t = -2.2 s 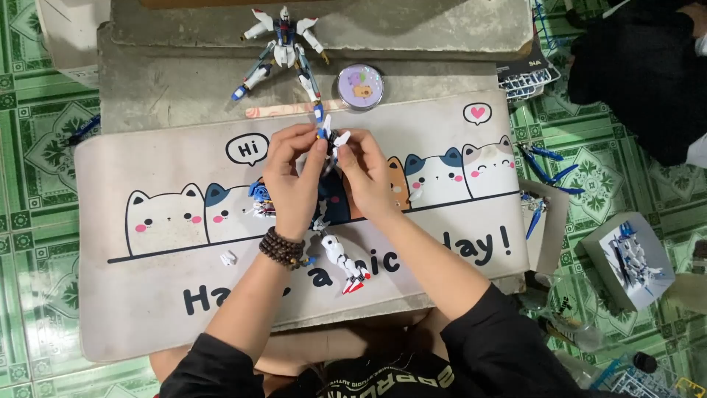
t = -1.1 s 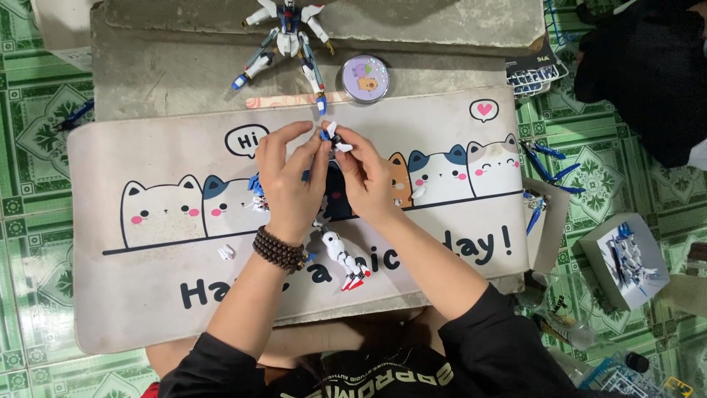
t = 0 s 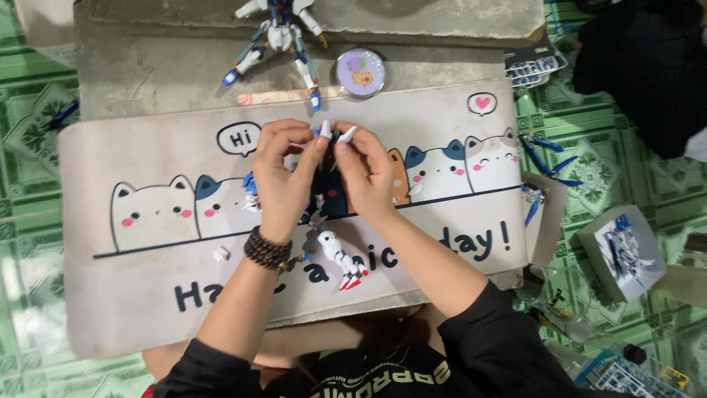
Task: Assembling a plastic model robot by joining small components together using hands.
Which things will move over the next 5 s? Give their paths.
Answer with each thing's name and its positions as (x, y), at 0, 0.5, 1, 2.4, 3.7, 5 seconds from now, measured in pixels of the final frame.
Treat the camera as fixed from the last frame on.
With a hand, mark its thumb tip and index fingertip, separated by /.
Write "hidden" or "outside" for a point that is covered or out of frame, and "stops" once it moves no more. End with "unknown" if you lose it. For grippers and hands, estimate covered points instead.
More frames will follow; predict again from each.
right hand: (338, 143)/(336, 126) (343, 136)/(344, 122) (348, 133)/(344, 115) (336, 156)/(338, 132) (335, 148)/(342, 111) (338, 151)/(329, 129)

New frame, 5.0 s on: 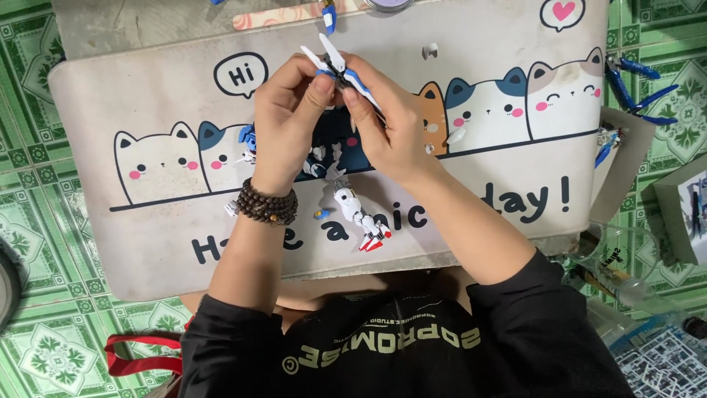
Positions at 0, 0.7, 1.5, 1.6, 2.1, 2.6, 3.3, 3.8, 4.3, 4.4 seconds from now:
white and blue pronged model shield: (344, 78) (342, 72) (335, 87) (332, 88) (337, 91) (341, 99) (362, 115) (368, 123) (369, 113) (370, 115)
left hand: (328, 79)/(330, 89) (306, 65)/(318, 39) (306, 80)/(314, 59) (302, 80)/(315, 60) (312, 87)/(323, 71) (321, 88)/(332, 69) (375, 128)/(364, 104) (378, 132)/(376, 113) (378, 122)/(376, 93) (379, 120)/(377, 95)
right hand: (350, 92)/(339, 60) (349, 92)/(340, 57) (387, 69)/(373, 46) (441, 30)/(439, 23) (426, 136)/(431, 109) (386, 129)/(387, 123) (396, 88)/(389, 94) (395, 94)/(391, 103) (400, 81)/(397, 92) (398, 81)/(396, 95)

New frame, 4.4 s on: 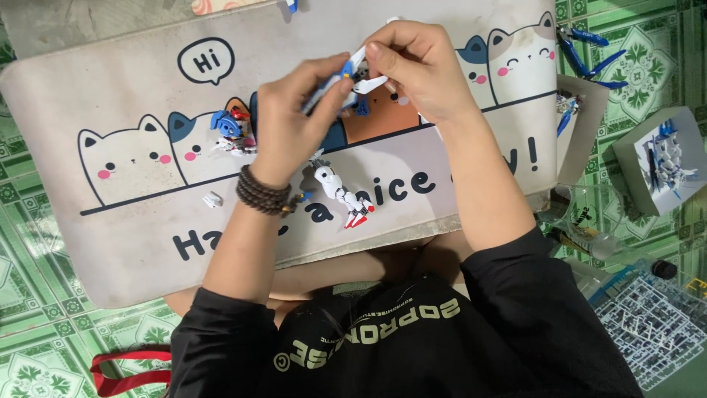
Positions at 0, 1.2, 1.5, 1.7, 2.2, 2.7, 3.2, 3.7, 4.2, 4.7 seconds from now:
white and blue pronged model shield: (342, 82) (285, 48) (249, 101) (255, 91) (254, 50) (303, 64) (315, 65) (324, 75) (332, 74) (335, 83)
tiny blue and yellow piece: (304, 197) (304, 197) (304, 197) (306, 175) (314, 86) (332, 71) (344, 65) (343, 73) (344, 74) (346, 81)
left hand: (351, 84)/(347, 59) (277, 49)/(279, 23) (239, 74)/(262, 74) (244, 73)/(250, 48) (265, 65)/(249, 17) (318, 67)/(294, 15) (330, 72)/(328, 32) (340, 81)/(341, 45) (342, 77)/(345, 52) (348, 86)/(351, 60)
right hand: (367, 46)/(366, 62) (341, 76)/(337, 66) (312, 178)/(303, 172) (308, 198)/(306, 205) (314, 91)/(311, 93) (336, 79)/(332, 72) (347, 71)/(354, 63) (359, 70)/(362, 66) (355, 70)/(380, 44) (370, 76)/(379, 75)

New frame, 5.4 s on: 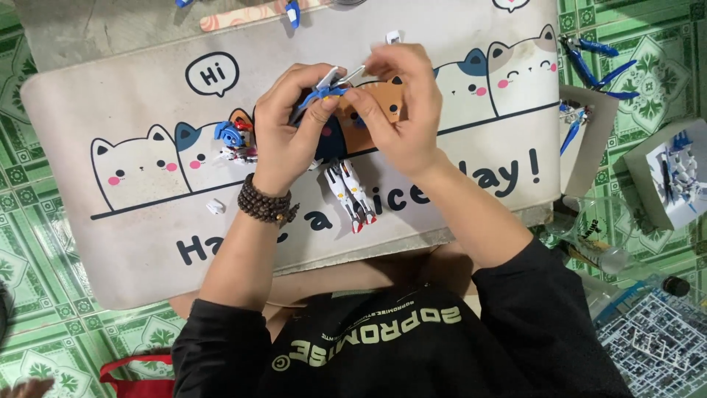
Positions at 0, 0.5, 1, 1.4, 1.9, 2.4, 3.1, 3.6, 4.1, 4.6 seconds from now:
white and blue pronged model shield: (324, 92) (326, 86) (335, 91) (337, 89) (344, 105) (349, 113) (341, 120) (346, 117) (327, 109) (330, 105)
tiny blue and yellow piece: (337, 92) hidden hidden hidden (354, 87) (364, 94) (350, 107) (356, 106) (332, 92) (331, 91)
left hand: (335, 95)/(337, 76) (335, 95)/(339, 69) (325, 89)/(330, 85) (322, 83)/(332, 83) (331, 101)/(336, 72) (335, 108)/(345, 76) (329, 118)/(326, 112) (340, 117)/(324, 123) (305, 102)/(314, 78) (306, 104)/(316, 78)
right hand: (355, 88)/(377, 51) (345, 89)/(343, 66) (350, 85)/(346, 69) (350, 80)/(347, 64) (352, 92)/(346, 76) (362, 98)/(354, 87) (351, 117)/(345, 108) (352, 110)/(345, 106) (340, 110)/(338, 73) (343, 103)/(338, 70)

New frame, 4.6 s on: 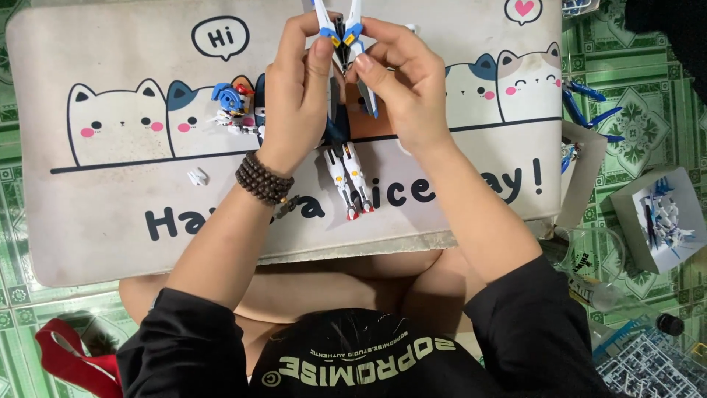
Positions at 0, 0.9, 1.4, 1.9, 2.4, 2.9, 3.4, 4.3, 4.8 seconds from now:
white and blue pronged model shield: (346, 59) (353, 52) (348, 46) (340, 40) (332, 39) (336, 39) (346, 43) (339, 43) (394, 56)
tiny blue and yellow piece: (351, 35) (364, 25) (354, 15) (330, 24) (316, 21) (319, 20) (333, 33) hidden hidden
left hand: (323, 44)/(335, 26) (341, 49)/(334, 60) (329, 41)/(331, 48) (316, 29)/(321, 45) (303, 20)/(305, 58) (306, 21)/(317, 42) (318, 34)/(331, 34) (306, 26)/(315, 51) (300, 117)/(333, 129)
right hand: (359, 61)/(358, 26) (361, 55)/(365, 30) (364, 56)/(361, 22) (363, 56)/(360, 24) (354, 63)/(355, 20) (360, 55)/(354, 46) (364, 56)/(369, 67) (352, 64)/(347, 71) (402, 38)/(403, 34)

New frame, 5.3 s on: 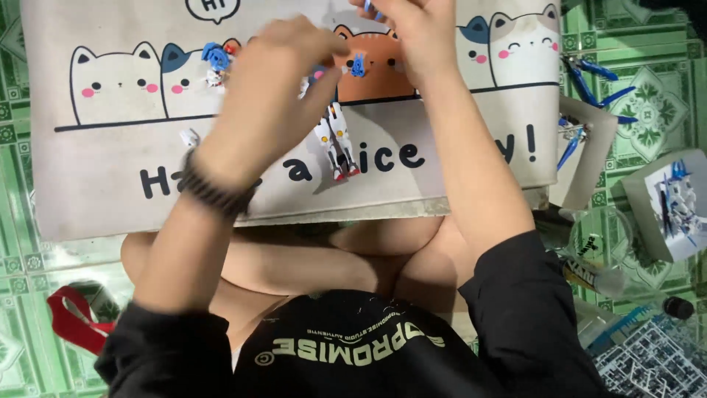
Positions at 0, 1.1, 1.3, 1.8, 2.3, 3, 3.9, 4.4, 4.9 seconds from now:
white and blue pronged model shield: (372, 9) (336, 11) (336, 11) (335, 26) (334, 16) (322, 25) (327, 13) (316, 26) (324, 21)
small blue armor plate: (358, 65) outside outside (319, 9) (313, 12) (307, 16) (313, 8) (307, 17) outside
tiny blue and yellow piece: hidden outside outside (333, 5) outside (324, 18) (320, 17) (318, 17) outside
left hand: (331, 69)/(352, 57) outside outside outside outside (299, 5)/outside outside outside outside
right hand: outside (330, 12)/outside (333, 12)/(320, 2) (338, 5)/(324, 17) (342, 0)/(329, 16) (330, 20)/(322, 19) (348, 15)/(322, 4) (325, 23)/(312, 15) (329, 14)/outside

